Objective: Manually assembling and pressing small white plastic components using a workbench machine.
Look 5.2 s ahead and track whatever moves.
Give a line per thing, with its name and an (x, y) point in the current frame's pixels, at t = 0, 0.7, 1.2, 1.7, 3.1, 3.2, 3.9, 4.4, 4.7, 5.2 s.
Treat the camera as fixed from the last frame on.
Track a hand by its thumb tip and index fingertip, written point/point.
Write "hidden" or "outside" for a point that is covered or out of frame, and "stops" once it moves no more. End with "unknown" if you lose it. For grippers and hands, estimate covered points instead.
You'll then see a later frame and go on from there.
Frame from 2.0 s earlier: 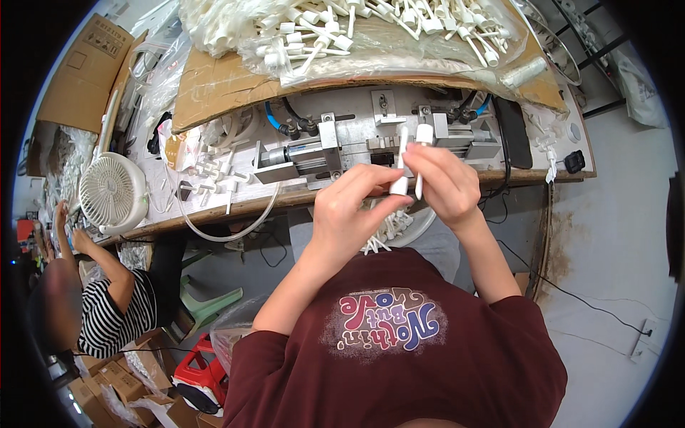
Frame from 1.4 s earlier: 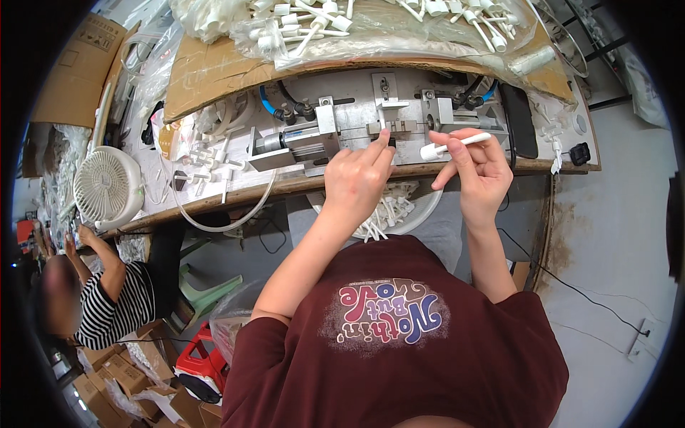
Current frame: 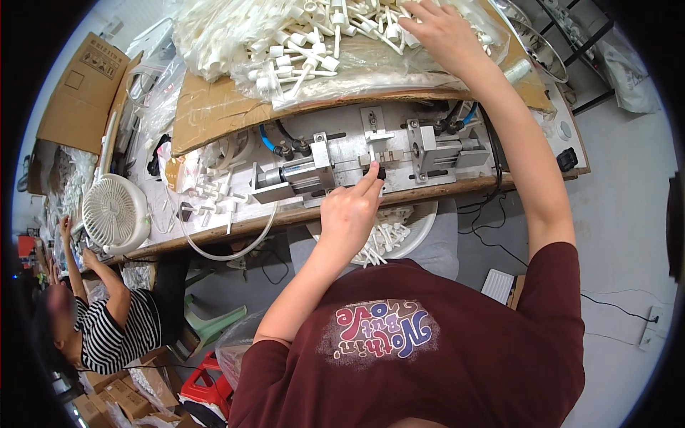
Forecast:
white plastic stemmed cap: (372, 154) (372, 150) (381, 186) hidden hidden hidden hidden hidden hidden hidden
bunch of white plastic stemmed caps: hidden (360, 55) (416, 22) (413, 108) (422, 152) (423, 153) (418, 161) (418, 159) (424, 61) hidden
white plastic stemmed cap: hidden hidden hidden hidden (389, 211) (389, 211) (387, 213) (387, 212) (378, 198) (356, 181)
left hand: (377, 199)/(378, 183) (377, 197)/(378, 182) (385, 218)/(383, 201) (381, 190)/(364, 154) (387, 239)/(387, 217) (387, 239)/(386, 217) (382, 239)/(383, 221) (382, 238)/(383, 218) (376, 233)/(371, 210) (338, 196)/(349, 190)
right hand: (418, 38)/(407, 22) (373, 48)/(366, 40) (403, 24)/(407, 17) (415, 91)/(394, 97) (414, 151)/(395, 155) (414, 153)/(395, 156) (411, 163)/(392, 168) (407, 156)/(390, 160) (434, 54)/(435, 42) (414, 44)/(417, 30)

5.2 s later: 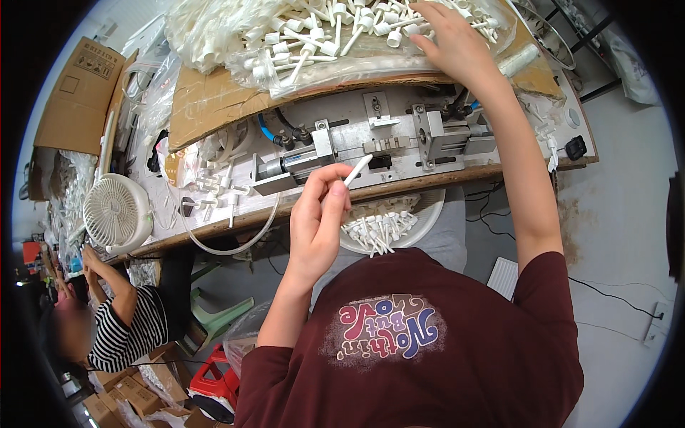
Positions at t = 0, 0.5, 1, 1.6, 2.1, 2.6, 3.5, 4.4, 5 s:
white plastic stemmed cap: (358, 171) (374, 184) (389, 197) (376, 178) (378, 145) (376, 140) (376, 140) (375, 141) hidden
bunch of white plastic stemmed caps: hidden hidden hidden hidden (394, 36) (405, 38) (439, 61) (437, 153) (427, 183)
left hand: (339, 187)/(351, 181) (357, 161)/(345, 192) (375, 169)/(357, 199) (368, 217)/(374, 186) (380, 190)/(384, 172) (382, 185)/(384, 169) (383, 186)/(385, 167) (383, 185)/(385, 169) (394, 197)/(390, 172)
right hand: (414, 27)/(416, 13) (391, 197)/(390, 179) (393, 204)/(390, 188) (403, 122)/(401, 121) (412, 35)/(389, 12) (411, 42)/(400, 30) (418, 57)/(422, 46) (422, 144)/(415, 127) (414, 175)/(408, 156)

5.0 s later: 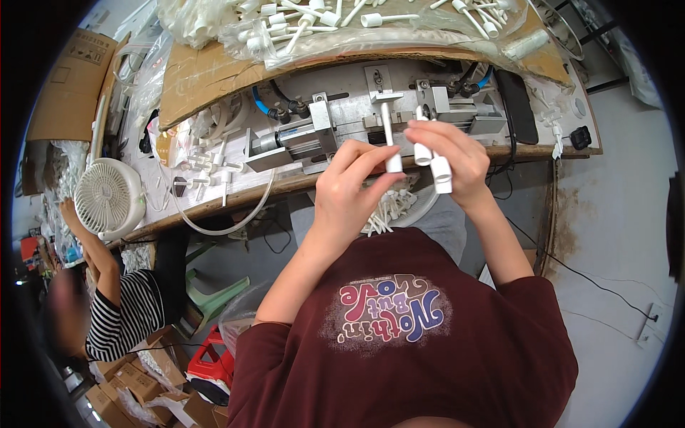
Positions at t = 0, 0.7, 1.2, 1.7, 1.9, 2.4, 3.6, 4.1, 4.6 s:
bunch of white plastic stemmed caps: (432, 160) (439, 163) (442, 175) (451, 171) (447, 172) hidden hidden hidden hidden
white plastic stemmed cap: (390, 139) (378, 118) hidden hidden hidden hidden hidden hidden hidden
white plastic stemmed cap: hidden hidden (389, 140) (378, 119) (379, 119) hidden hidden hidden hidden
white plastic stemmed cap: hidden hidden hidden hidden hidden (443, 178) (385, 125) (378, 117) (379, 166)
white plastic stemmed cap: (383, 19) (383, 19) (383, 19) (383, 19) (383, 19) (383, 19) (383, 19) (398, 19) (354, 80)
left hand: (396, 174)/(393, 148) (387, 161)/(387, 142) (395, 174)/(393, 151) (388, 160)/(387, 144) (387, 161)/(386, 142) (394, 175)/(394, 154) (360, 95)/(359, 84) (390, 23)/(390, 14) (371, 92)/(360, 80)
right hand: (418, 152)/(412, 132) (431, 152)/(429, 134) (428, 153)/(422, 132) (434, 152)/(432, 134) (434, 156)/(432, 132) (430, 151)/(429, 128) (390, 167)/(392, 153) (384, 163)/(384, 149) (408, 65)/(410, 50)

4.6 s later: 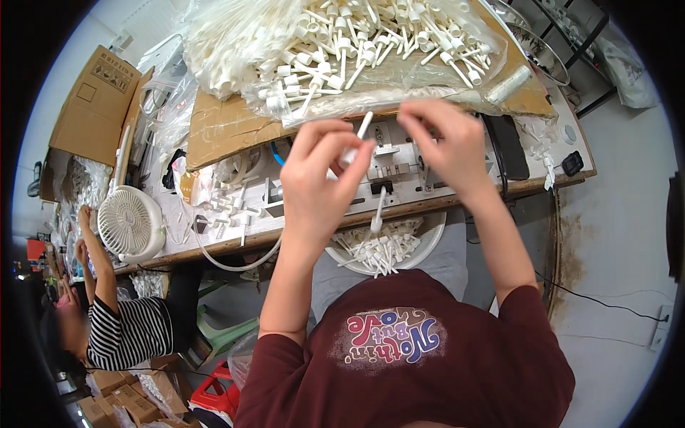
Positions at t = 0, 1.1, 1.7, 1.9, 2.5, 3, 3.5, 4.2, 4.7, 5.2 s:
white plastic stemmed cap: (358, 139) (383, 165) (382, 165) (384, 174) hidden hidden hidden hidden hidden hidden
bunch of white plastic stemmed caps: hidden (395, 61) (450, 93) (434, 144) (409, 228) (441, 205) (437, 204) hidden hidden hidden
white plastic stemmed cap: hidden hidden hidden hidden (389, 184) (382, 168) (383, 177) hidden hidden hidden
white plastic stemmed cap: hidden hidden hidden hidden hidden hidden hidden (381, 168) (383, 184) hidden
white plastic stemmed cap: hidden hidden hidden hidden hidden hidden hidden (442, 206) (428, 206) (382, 174)
left hand: (371, 149)/(362, 140) (388, 207)/(391, 190) (387, 209)/(389, 193) (392, 206)/(389, 188) (399, 214)/(389, 192) (386, 209)/(388, 193) (403, 224)/(400, 201) (390, 207)/(390, 192) (410, 235)/(412, 211) (386, 212)/(388, 196)
right hand: (404, 121)/(405, 108) (394, 67)/(380, 50) (430, 94)/(422, 79) (421, 152)/(412, 119) (403, 212)/(393, 176) (415, 209)/(435, 182) (409, 216)/(425, 187) (450, 186)/(435, 222) (433, 194)/(421, 204) (417, 210)/(410, 208)

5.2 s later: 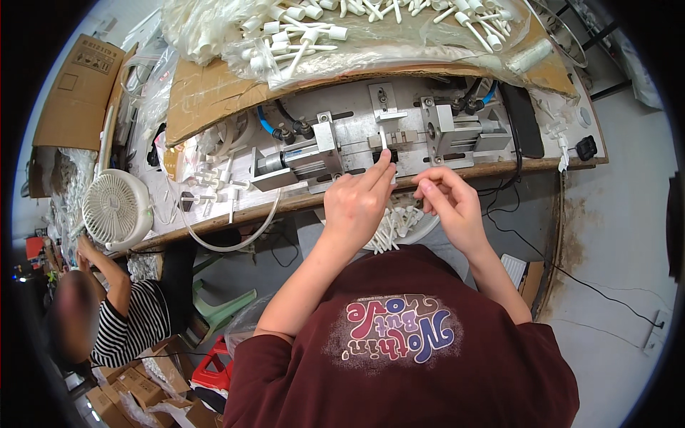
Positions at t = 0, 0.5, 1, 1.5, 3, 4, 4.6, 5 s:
left hand: (388, 185)/(390, 167) (386, 191)/(383, 179) (364, 243)/(355, 220) (374, 250)/(366, 215) (395, 250)/(387, 248) stops
right hand: (423, 184)/(416, 181) (416, 229)/(410, 216) (381, 226)/(369, 215) (392, 213)/(383, 192) (377, 28)/(380, 10) (331, 1)/outside (352, 9)/outside (391, 17)/outside

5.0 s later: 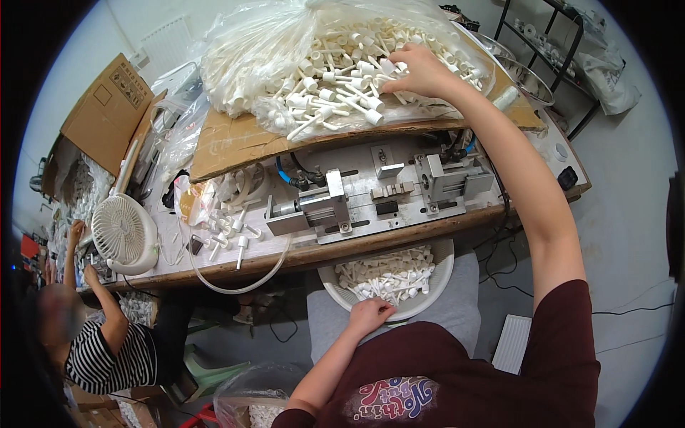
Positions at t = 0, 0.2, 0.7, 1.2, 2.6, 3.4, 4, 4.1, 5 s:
white plastic stemmed cap: hidden hidden (429, 104) (412, 230) (387, 209) hidden hidden hidden hidden
white plastic stemmed cap: (387, 65) (398, 70) (449, 75) (427, 210) (406, 203) (383, 194) hidden hidden hidden
white plastic stemmed cap: hidden (364, 113) (364, 113) (364, 113) (364, 113) (364, 113) (358, 102) (369, 100) (392, 213)
left hand: (395, 311)/(389, 309) (394, 312)/(388, 310) (394, 302)/(391, 296) (408, 263)/(412, 242) (394, 240)/(391, 227) (411, 311)/(409, 282) (406, 320)/(407, 290) (406, 318)/(407, 288) (392, 243)/(394, 220)
right hand: (386, 90)/(391, 64) (394, 84)/(401, 72) (427, 79)/(428, 90) (402, 218)/(404, 212) (415, 232)/(413, 213) (394, 226)/(397, 217) (363, 108)/(368, 99) (371, 101)/(373, 95) (407, 224)/(396, 217)

